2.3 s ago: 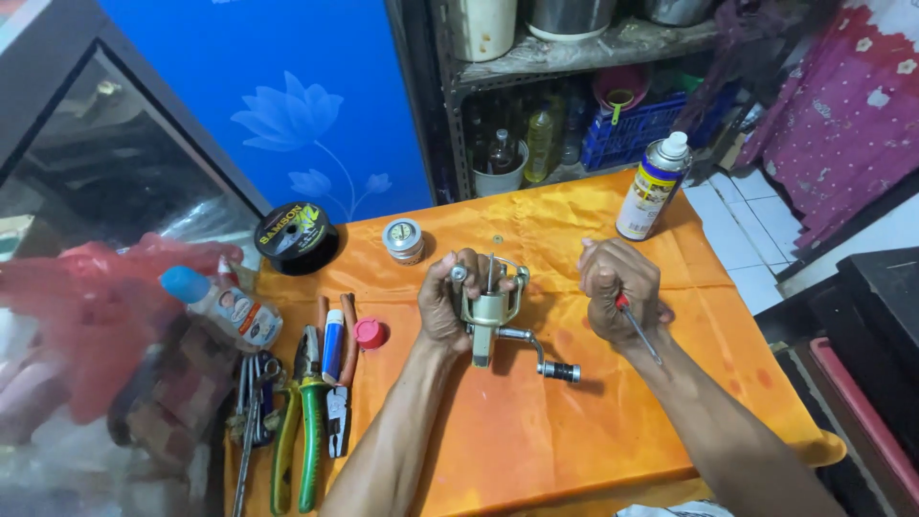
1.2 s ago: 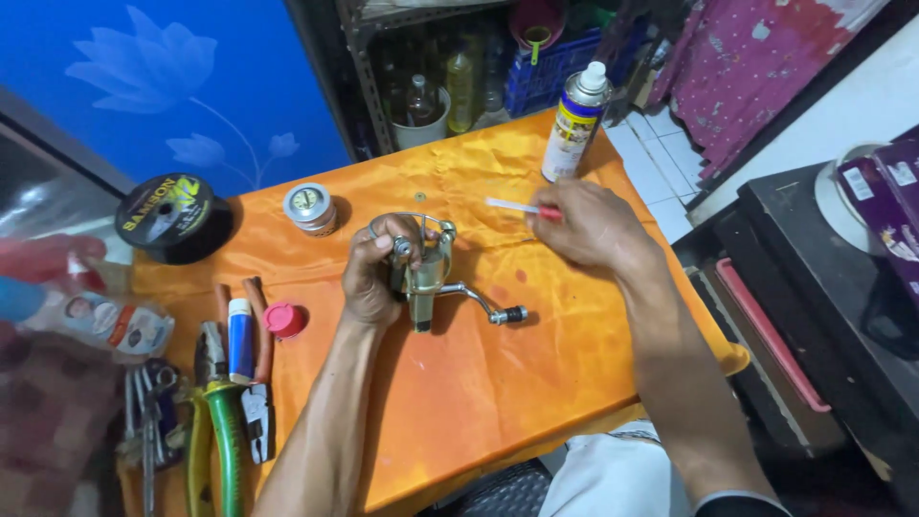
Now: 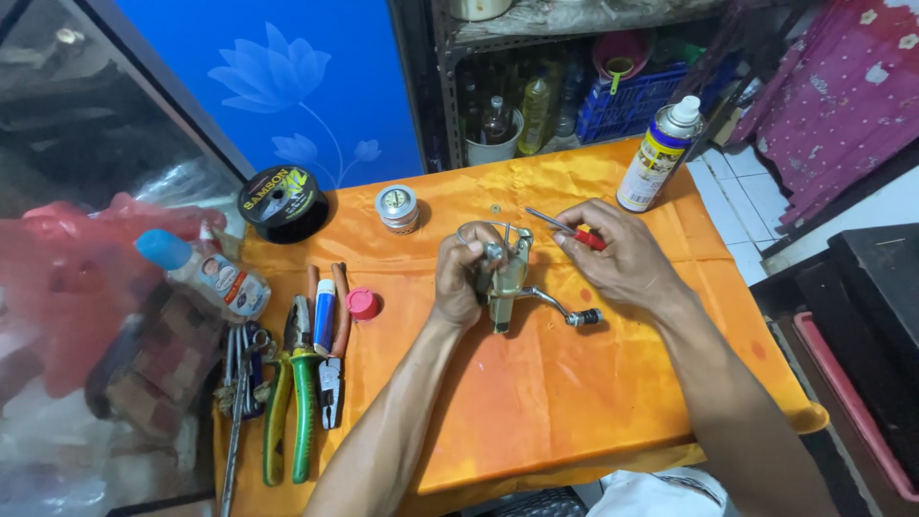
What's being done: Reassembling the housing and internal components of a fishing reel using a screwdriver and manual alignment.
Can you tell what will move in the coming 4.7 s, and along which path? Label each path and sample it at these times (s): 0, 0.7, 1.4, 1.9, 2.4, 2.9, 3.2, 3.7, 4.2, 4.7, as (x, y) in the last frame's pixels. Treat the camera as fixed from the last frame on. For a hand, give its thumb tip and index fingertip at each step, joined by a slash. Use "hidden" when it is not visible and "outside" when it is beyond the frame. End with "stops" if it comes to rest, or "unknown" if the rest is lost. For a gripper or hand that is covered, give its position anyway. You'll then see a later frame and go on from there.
silver spinning fishing reel: (504, 277) (496, 255) (501, 252) (494, 266) (498, 263) (499, 264) (502, 265) (504, 260) (493, 248) (492, 247)
screwdriver shaft with red grip: (587, 238) (597, 249) (595, 252) (601, 250) (595, 233) (563, 258) (559, 257) (562, 242) (599, 237) (596, 236)
left hand: (480, 246)/(493, 260) (524, 236)/(525, 234) (522, 245)/(524, 239) (486, 248)/(497, 239) (488, 248)/(501, 245) (492, 248)/(504, 245) (499, 249)/(510, 245) (505, 248)/(528, 243) (495, 236)/(517, 232) (498, 238)/(516, 232)
right hand: (566, 240)/(556, 230) (597, 258)/(599, 261) (595, 263)/(599, 268) (596, 261)/(606, 268) (567, 237)/(565, 224) (525, 252)/(522, 246) (521, 256)/(522, 247) (531, 255)/(549, 219) (590, 242)/(581, 233) (588, 242)/(577, 234)

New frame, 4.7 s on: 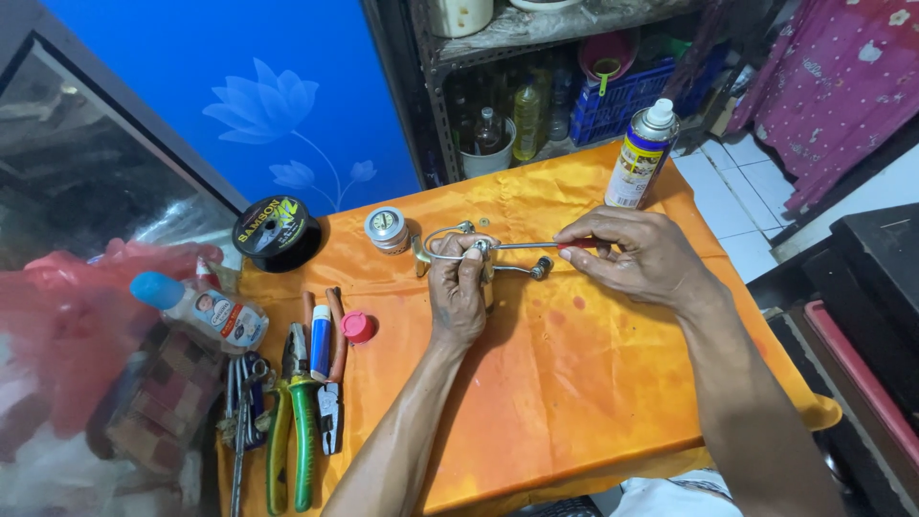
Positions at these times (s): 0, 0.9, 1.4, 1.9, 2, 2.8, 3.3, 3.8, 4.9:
right hand: (571, 251)/(559, 243) (574, 251)/(561, 242) (582, 248)/(571, 245) (573, 265)/(571, 239) (581, 260)/(578, 245) (576, 260)/(574, 245) stops

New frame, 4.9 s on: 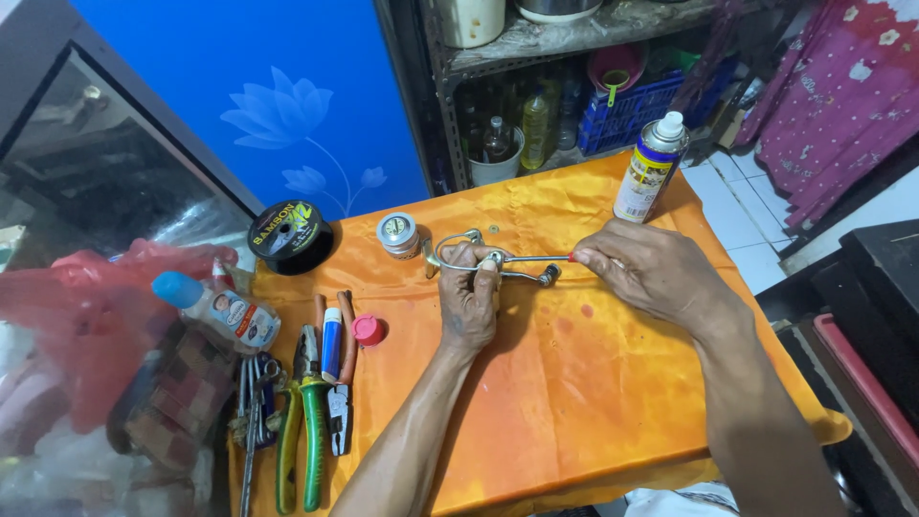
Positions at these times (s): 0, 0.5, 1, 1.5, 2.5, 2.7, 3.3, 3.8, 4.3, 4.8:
screwdriver shaft with red grip: (586, 257) (589, 257) (586, 260) (586, 254) (584, 237) (548, 249) (545, 270) (540, 282) (525, 315) (535, 301)
left hand: (493, 263)/(511, 259) (492, 263)/(510, 260) (495, 263)/(513, 259) (490, 265)/(514, 258) (500, 279)/(476, 242) (493, 282)/(476, 236) (488, 279)/(487, 246) (460, 262)/(493, 232) (454, 255)/(502, 243) (451, 246)/(501, 252)
right hand: (588, 252)/(578, 252) (585, 263)/(573, 249) (579, 261)/(567, 255) (574, 260)/(566, 252) (562, 237)/(552, 234) (550, 257)/(530, 254) (523, 280)/(520, 267) (513, 290)/(522, 272) (503, 324)/(513, 300) (511, 313)/(519, 288)

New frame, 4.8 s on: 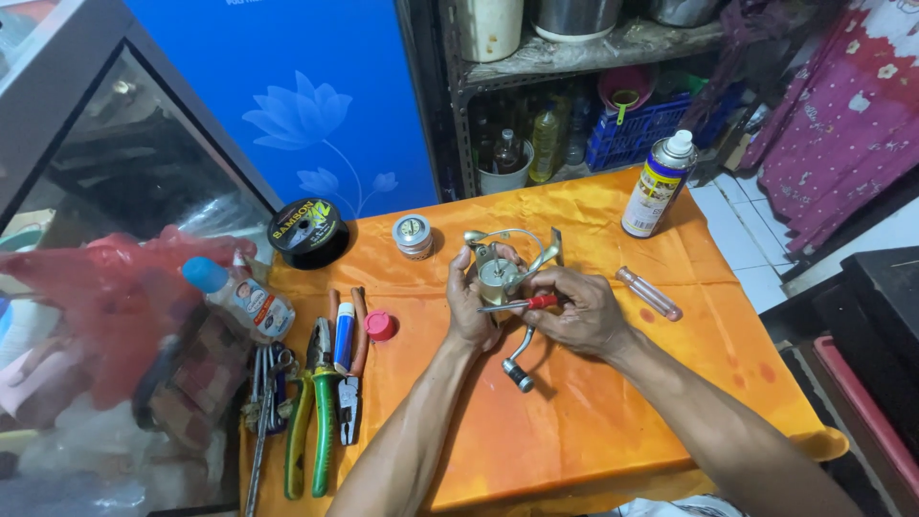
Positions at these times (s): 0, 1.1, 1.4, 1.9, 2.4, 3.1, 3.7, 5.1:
silver spinning fishing reel: (498, 279) (486, 276) (486, 278) (493, 278) (500, 278) (509, 292) (512, 293) (502, 296)
screwdriver shaft with red grip: (541, 302) (567, 225) (572, 228) (590, 235) (596, 262) (569, 272) (562, 271) (571, 283)
left hand: (461, 245)/(510, 254) (457, 236)/(499, 257) (458, 238)/(504, 260) (459, 240)/(496, 256) (465, 244)/(494, 256) (456, 248)/(495, 272) stops
right hand: (518, 311)/(527, 288) (573, 232)/(559, 221) (568, 236)/(572, 220) (578, 240)/(598, 215) (577, 264)/(610, 255) (563, 274)/(578, 262) (556, 275)/(562, 260) (561, 280)/(569, 270)

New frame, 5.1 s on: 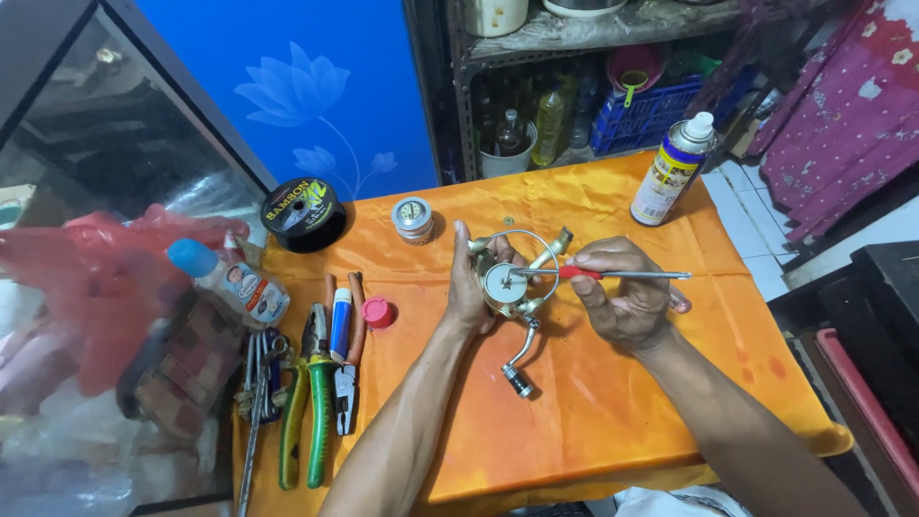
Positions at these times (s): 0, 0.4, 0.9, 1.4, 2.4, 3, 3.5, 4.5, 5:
silver spinning fishing reel: (505, 284) (506, 287) (510, 288) (503, 279) (513, 284) (500, 273) (507, 267) (518, 272) (535, 279)
screwdriver shaft with red grip: (580, 273) (580, 283) (595, 281) (594, 259) (611, 272) (565, 307) (581, 286) (600, 267) (609, 258)
left hand: (451, 226)/(499, 264) (451, 225)/(499, 263) (454, 226)/(501, 265) (439, 219)/(497, 258) (481, 225)/(515, 259) (440, 229)/(492, 245) (441, 228)/(519, 236) (493, 250)/(540, 239) (529, 275)/(561, 262)
right hand: (571, 270)/(579, 260) (573, 275)/(576, 273) (608, 268)/(591, 274) (602, 259)/(590, 253) (624, 262)/(600, 265) (521, 300)/(522, 288) (537, 275)/(537, 269) (560, 240)/(556, 232) (573, 232)/(566, 222)

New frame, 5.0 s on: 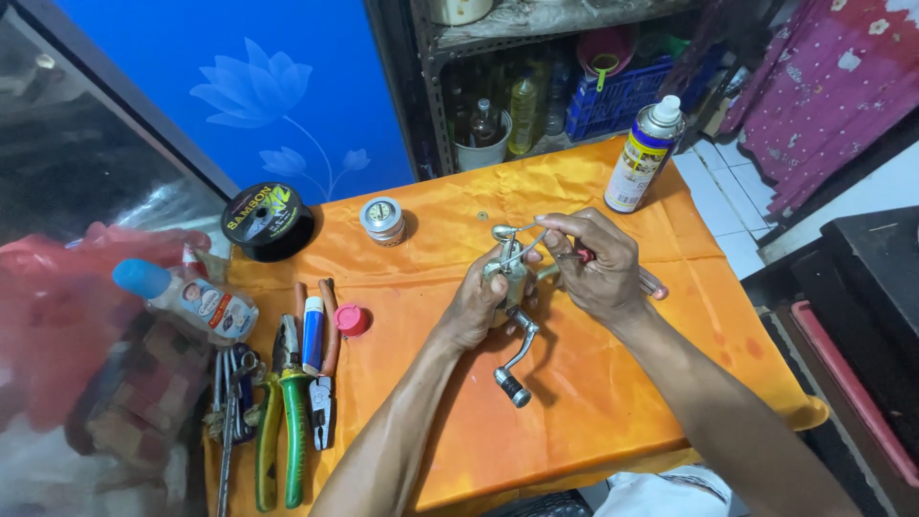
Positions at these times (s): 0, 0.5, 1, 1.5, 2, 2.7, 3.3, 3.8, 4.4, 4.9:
silver spinning fishing reel: (510, 279) (489, 266) (485, 266) (506, 279) (519, 290) (520, 290) (520, 290) (526, 292) (504, 275) (508, 279)
screwdriver shaft with red grip: (583, 254) (576, 261) (575, 261) (584, 263) (569, 270) (561, 259) (565, 258) (584, 260) (608, 263) (590, 268)
left hand: (503, 274)/(536, 259) (485, 279)/(509, 236) (461, 286)/(505, 223) (545, 313)/(521, 243) (568, 328)/(525, 244) (563, 331)/(523, 233) (567, 330)/(532, 236) (567, 334)/(531, 237) (530, 310)/(491, 211) (553, 316)/(530, 243)
right hand: (545, 229)/(537, 219) (540, 235)/(529, 226) (542, 237)/(529, 226) (549, 234)/(536, 220) (529, 257)/(513, 239) (511, 262)/(511, 252) (514, 263)/(511, 247) (552, 240)/(531, 214) (586, 252)/(559, 239) (555, 253)/(554, 233)

